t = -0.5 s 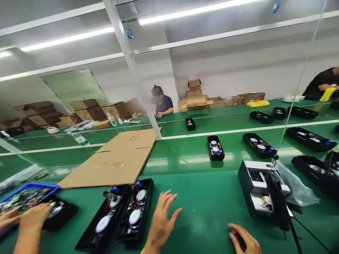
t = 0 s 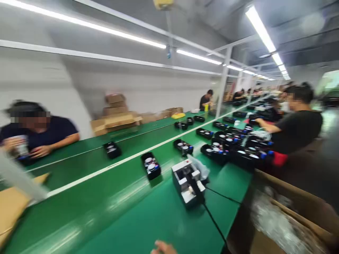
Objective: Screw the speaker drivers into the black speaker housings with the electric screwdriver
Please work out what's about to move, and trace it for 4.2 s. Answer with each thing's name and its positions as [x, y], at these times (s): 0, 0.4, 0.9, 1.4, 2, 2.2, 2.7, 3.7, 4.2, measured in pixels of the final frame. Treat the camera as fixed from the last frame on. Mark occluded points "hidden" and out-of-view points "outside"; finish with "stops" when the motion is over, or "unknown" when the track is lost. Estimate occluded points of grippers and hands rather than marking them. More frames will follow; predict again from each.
black speaker housing with two drivers: outside outside outside outside outside outside stops

